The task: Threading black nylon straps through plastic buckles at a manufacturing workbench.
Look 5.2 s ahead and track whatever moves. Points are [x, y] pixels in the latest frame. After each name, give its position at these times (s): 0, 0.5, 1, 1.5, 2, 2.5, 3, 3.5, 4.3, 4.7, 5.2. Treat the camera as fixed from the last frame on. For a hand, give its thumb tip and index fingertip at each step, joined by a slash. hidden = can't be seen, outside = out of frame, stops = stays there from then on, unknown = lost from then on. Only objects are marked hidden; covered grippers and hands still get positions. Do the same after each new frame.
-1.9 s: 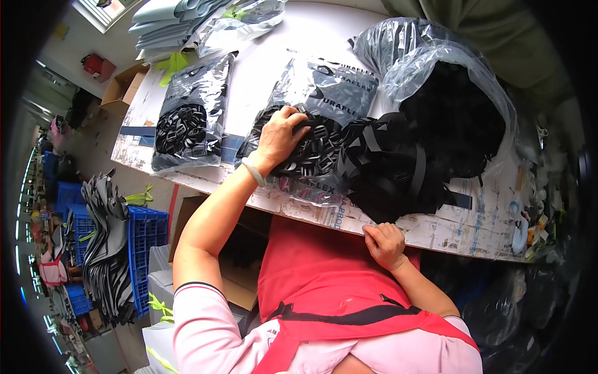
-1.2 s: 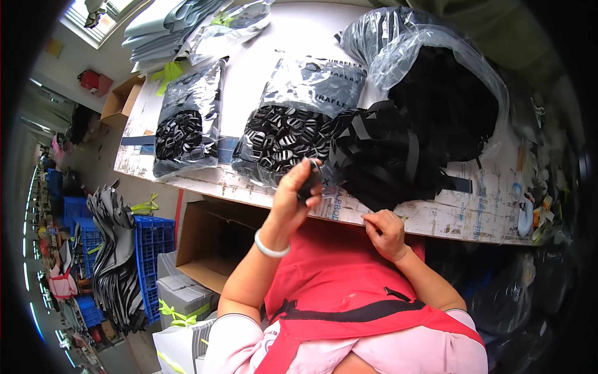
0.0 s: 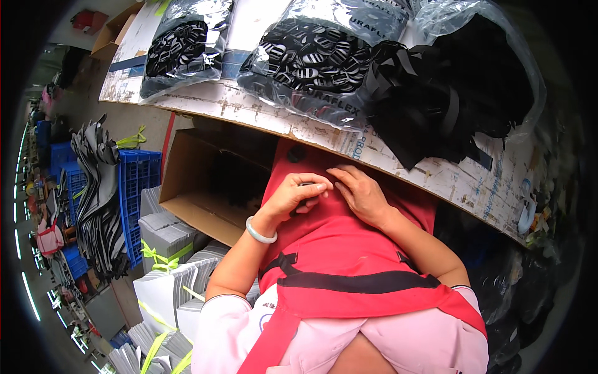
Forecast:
handful of black plastic buckles: [303, 198] [289, 159] [294, 156] [289, 156] [303, 171] [319, 189] [323, 190] [319, 181] [319, 192] [320, 197] [316, 188]
black plastic buckle: hidden hidden hidden hidden [351, 186] [349, 199] [344, 184] [343, 175] [346, 171] [342, 176] [343, 179]
black nylon strap: hidden hidden hidden hidden hidden hidden hidden [395, 154] [367, 204] [357, 204] [346, 191]
left hand: [323, 186]/[329, 186] [295, 162]/[289, 154] [305, 155]/[301, 144] [302, 150]/[302, 147] [334, 188]/[339, 192] [340, 189]/[342, 193] [341, 182]/[342, 188] [340, 179]/[343, 179] [338, 180]/[343, 169] [336, 176]/[343, 174] [339, 182]/[341, 172]
right hand: [339, 184]/[335, 173] [333, 192]/[329, 185] [350, 176]/[349, 169] [351, 157]/[354, 143] [363, 187]/[354, 178] [357, 199]/[349, 192] [375, 143]/[379, 131] [406, 139]/[409, 134] [361, 170]/[353, 175] [349, 185]/[349, 180] [352, 185]/[355, 186]

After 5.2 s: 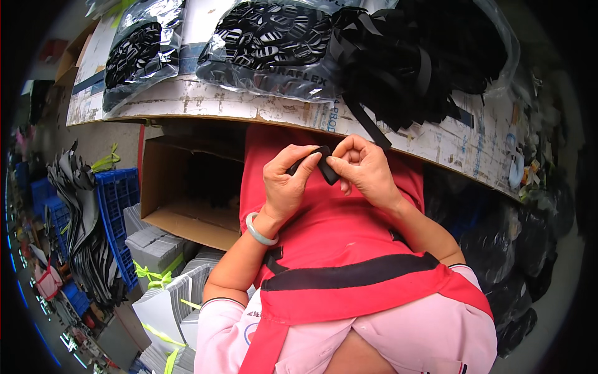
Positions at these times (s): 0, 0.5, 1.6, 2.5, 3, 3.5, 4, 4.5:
handful of black plastic buckles: [293, 169] hidden [281, 205] [287, 191] [282, 183] [283, 173] hidden hidden
black plastic buckle: [321, 154] [317, 179] [320, 203] hidden hidden hidden hidden hidden
black nylon strap: [326, 167] [315, 182] [317, 189] hidden hidden hidden hidden hidden
black plastic buckle: hidden hidden hidden [295, 181] [286, 150] [308, 155] [312, 158] [312, 157]
black nylon strap: [368, 124] [368, 124] [368, 124] [368, 124] [361, 156] [351, 192] [344, 186] [319, 163]
left hand: [317, 158]/[317, 148] [312, 184]/[315, 175] [313, 209]/[317, 200] [273, 164]/[303, 161] [278, 150]/[289, 157] [306, 164]/[308, 161] [306, 166]/[307, 155] [304, 158]/[307, 155]
right hand: [332, 159]/[335, 160] [330, 172]/[325, 180] [327, 169]/[332, 164] [307, 178]/[307, 180] [348, 119]/[354, 115] [329, 162]/[328, 168] [328, 151]/[321, 155] [335, 166]/[333, 161]

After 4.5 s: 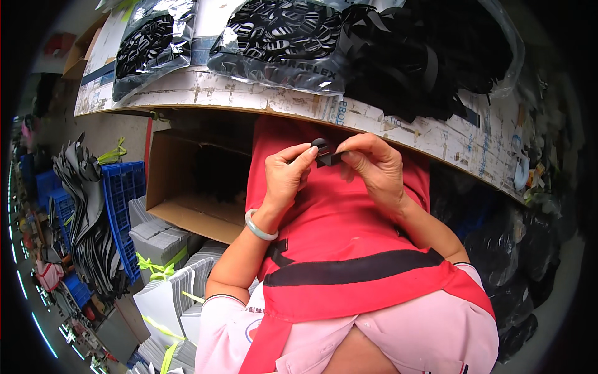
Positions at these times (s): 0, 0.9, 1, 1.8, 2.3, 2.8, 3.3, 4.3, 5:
handful of black plastic buckles: hidden hidden hidden [240, 206] hidden hidden hidden [310, 176] [311, 155]
black plastic buckle: [320, 150] [322, 180] [324, 184] hidden hidden hidden hidden hidden hidden
black nylon strap: [327, 155] [319, 182] [320, 183] hidden hidden hidden hidden hidden hidden
black plastic buckle: hidden hidden hidden hidden [304, 184] [306, 174] [302, 172] [326, 155] [336, 137]
left hand: [313, 150]/[315, 148] [314, 186]/[319, 178] [315, 189]/[320, 181] [227, 168]/[236, 168] [238, 136]/[249, 142] [242, 144]/[239, 149] [241, 134]/[240, 135] [321, 154]/[326, 162] [333, 147]/[336, 143]
right hand: [343, 157]/[341, 152] [328, 168]/[323, 169] [329, 165]/[326, 165] [298, 201]/[293, 196] [308, 188]/[311, 189] [308, 177]/[313, 178] [304, 172]/[311, 176] [363, 99]/[366, 89] [352, 144]/[350, 153]

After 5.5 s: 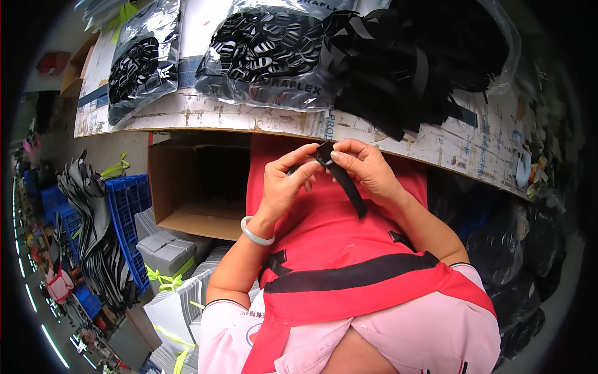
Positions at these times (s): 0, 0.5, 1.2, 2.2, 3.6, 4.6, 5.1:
handful of black plastic buckles: [292, 170] [292, 174] hidden [258, 179] [286, 186] [283, 183] [282, 195]
black plastic buckle: [323, 155] [321, 161] [328, 188] hidden hidden hidden hidden
black nylon strap: [346, 182] [327, 173] [327, 176] hidden hidden hidden hidden
black plastic buckle: hidden hidden hidden hidden [306, 162] [308, 167] [316, 190]
black nylon strap: hidden hidden hidden hidden [338, 193] [316, 178] [315, 181]
left hand: [313, 164]/[320, 154] [315, 162]/[318, 156] [321, 193]/[326, 185] [267, 177]/[268, 159] [307, 176]/[305, 167] [303, 172]/[306, 163] [308, 195]/[312, 187]
right hand: [334, 154]/[327, 155] [334, 177]/[342, 186] [338, 158]/[337, 160] [361, 111]/[359, 101] [325, 170]/[323, 177] [321, 180]/[329, 188] [324, 172]/[323, 175]

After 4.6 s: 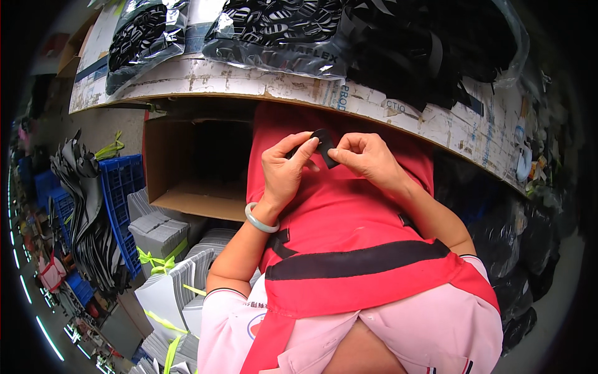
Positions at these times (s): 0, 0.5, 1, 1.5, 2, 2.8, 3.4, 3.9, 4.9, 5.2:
handful of black plastic buckles: [291, 154] [290, 166] [289, 179] [233, 186] [264, 181] [311, 174] [306, 170] hidden hidden hidden
black plastic buckle: [319, 138] [328, 162] [326, 172] hidden hidden hidden hidden hidden hidden hidden
black plastic buckle: hidden hidden hidden hidden hidden hidden [328, 152] [319, 148] [327, 139] [326, 140]
left hand: [314, 143]/[316, 135] [318, 167]/[324, 158] [315, 175]/[322, 169] [258, 190]/[241, 147] [319, 156]/[326, 133] [301, 138]/[328, 149] [306, 141]/[325, 152] [318, 150]/[323, 152] [325, 152]/[326, 140] [315, 145]/[323, 139]
right hand: [332, 152]/[339, 162] [336, 144]/[335, 147] [333, 140]/[336, 136] [311, 168]/[304, 159] [315, 183]/[310, 176] [325, 170]/[317, 160] [332, 162]/[328, 153] [369, 87]/[370, 75] [339, 138]/[338, 149] [337, 138]/[330, 140]

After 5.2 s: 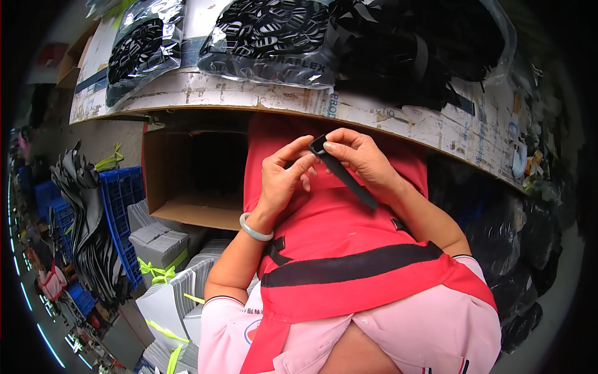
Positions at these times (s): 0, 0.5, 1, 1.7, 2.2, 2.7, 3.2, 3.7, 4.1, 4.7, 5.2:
black plastic buckle: [318, 147] [316, 145] [320, 167] [267, 197] hidden hidden hidden hidden hidden hidden hidden
black nylon strap: [346, 177] [323, 160] [319, 172] [271, 189] hidden hidden hidden hidden hidden hidden hidden
black plastic buckle: hidden hidden hidden hidden hidden [299, 150] [305, 149] [303, 145] [303, 148] [305, 160] [310, 167]
black nylon strap: hidden hidden hidden hidden hidden [319, 175] [316, 172] [312, 159] [311, 162] [305, 169] [308, 173]
left hand: [307, 152]/[315, 147] [307, 148]/[311, 141] [311, 171]/[316, 163] [254, 195]/[261, 189] [262, 163]/[259, 144] [303, 160]/[307, 155] [301, 159]/[301, 140] [298, 147]/[300, 139] [299, 153]/[301, 143] [300, 167]/[301, 156] [304, 173]/[305, 163]
right hand: [328, 144]/[322, 147] [329, 157]/[332, 151] [329, 158]/[326, 163] [314, 161]/[316, 156] [354, 77]/[355, 69] [313, 156]/[313, 164] [316, 143]/[312, 145] [319, 160]/[326, 166] [314, 161]/[321, 168] [318, 158]/[317, 164] [317, 157]/[315, 163]

